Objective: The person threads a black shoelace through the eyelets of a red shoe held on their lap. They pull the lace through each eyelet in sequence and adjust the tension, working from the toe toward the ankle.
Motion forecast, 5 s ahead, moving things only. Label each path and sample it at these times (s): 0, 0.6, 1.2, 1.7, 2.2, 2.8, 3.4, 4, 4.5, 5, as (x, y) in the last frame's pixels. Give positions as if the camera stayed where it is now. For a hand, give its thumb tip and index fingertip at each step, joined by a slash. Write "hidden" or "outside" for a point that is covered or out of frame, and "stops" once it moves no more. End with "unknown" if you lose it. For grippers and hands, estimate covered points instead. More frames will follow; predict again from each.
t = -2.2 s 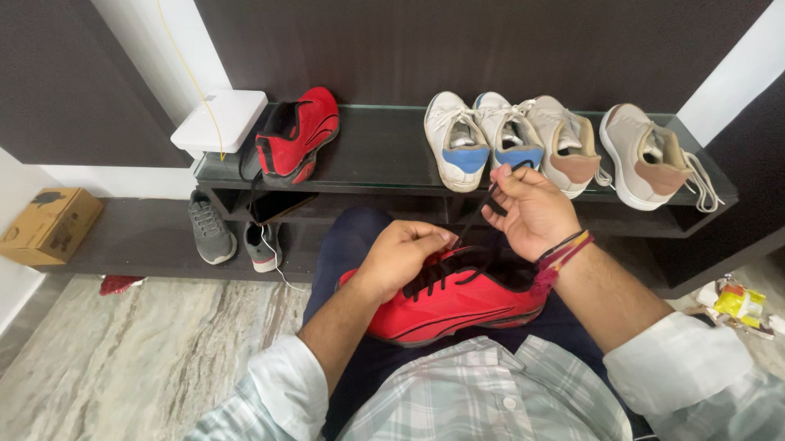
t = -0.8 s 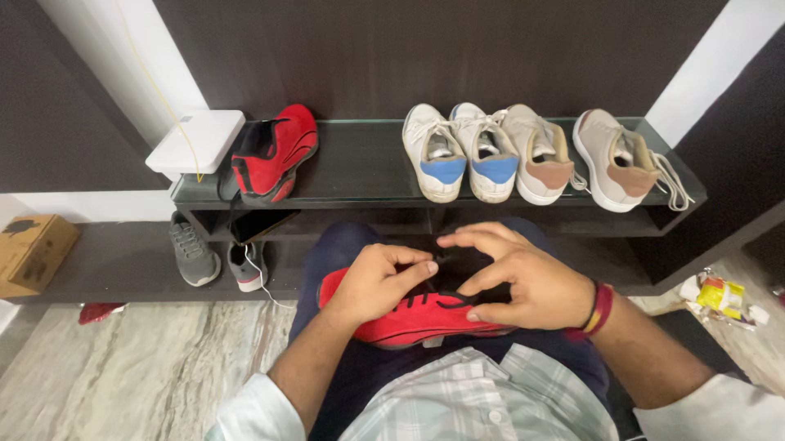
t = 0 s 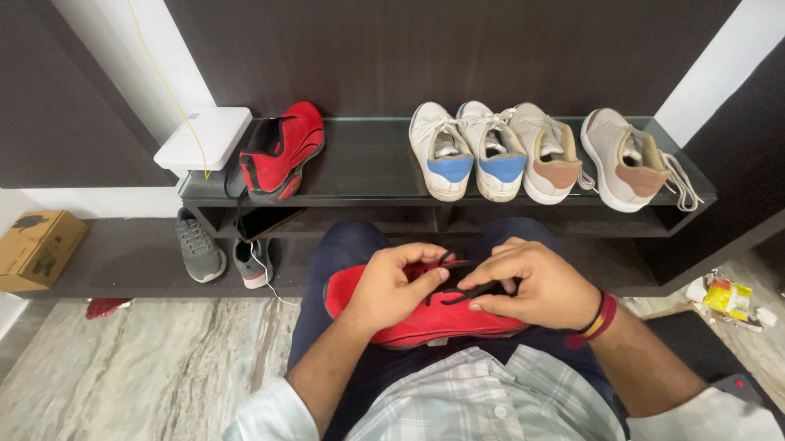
black shoelace: (448, 279) (447, 271) (451, 250) (450, 252) (423, 280) (460, 273) (437, 282) (481, 249) (518, 224) (462, 303)
left hand: (444, 273)/(449, 256) (439, 272)/(447, 254) (440, 259)/(422, 256) (441, 260)/(425, 259) (397, 216)/(416, 227) (445, 269)/(454, 260) (418, 266)/(442, 245) (437, 264)/(447, 263) stops
right hand: (477, 310)/(466, 289) (482, 277)/(482, 279) (480, 241)/(474, 225) (472, 268)/(456, 246) (508, 212)/(494, 205) (508, 214)/(503, 194) (484, 286)/(485, 277) (510, 180)/(497, 172) (524, 233)/(494, 210) (495, 238)/(469, 223)

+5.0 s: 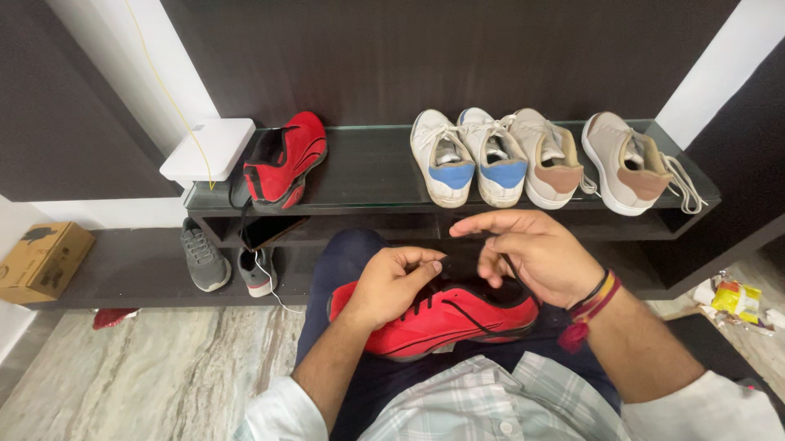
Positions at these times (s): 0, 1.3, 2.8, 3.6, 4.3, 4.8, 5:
black shoelace: (460, 309) (459, 311) (462, 310) (453, 308) (457, 309) (441, 286) (445, 279)
right hand: (492, 243)/(466, 228) (471, 257)/(457, 248) (467, 267)/(471, 261) (449, 277)/(464, 240) (457, 272)/(476, 239) (447, 277)/(466, 238) (454, 276)/(472, 238)

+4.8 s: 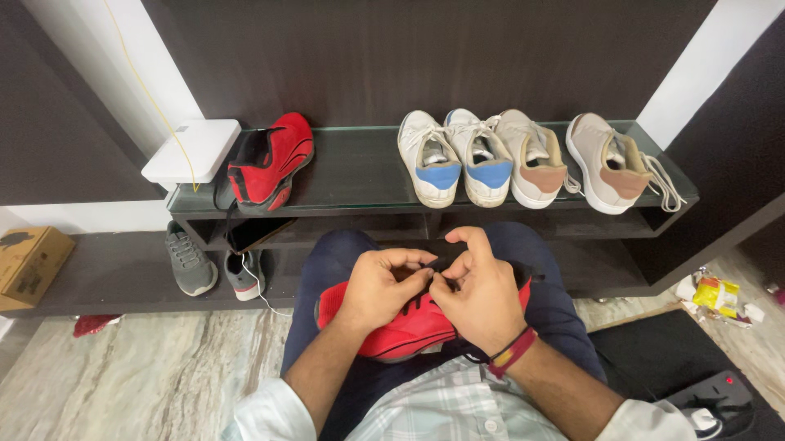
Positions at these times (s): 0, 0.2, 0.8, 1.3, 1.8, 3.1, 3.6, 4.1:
black shoelace: (429, 284) (433, 278) (430, 276) (437, 305) (439, 311) (416, 269) (453, 236) (421, 270)
left hand: (427, 273)/(436, 264) (431, 276)/(436, 267) (429, 276)/(433, 265) (425, 258)/(432, 250) (417, 243)/(400, 229) (405, 232)/(413, 232) (437, 264)/(440, 265) (419, 243)/(426, 236)
right hand: (435, 276)/(453, 237) (442, 274)/(459, 237) (436, 276)/(448, 246) (430, 278)/(440, 251) (429, 260)/(426, 261) (430, 263)/(424, 263) (477, 186)/(473, 193) (427, 259)/(430, 264)

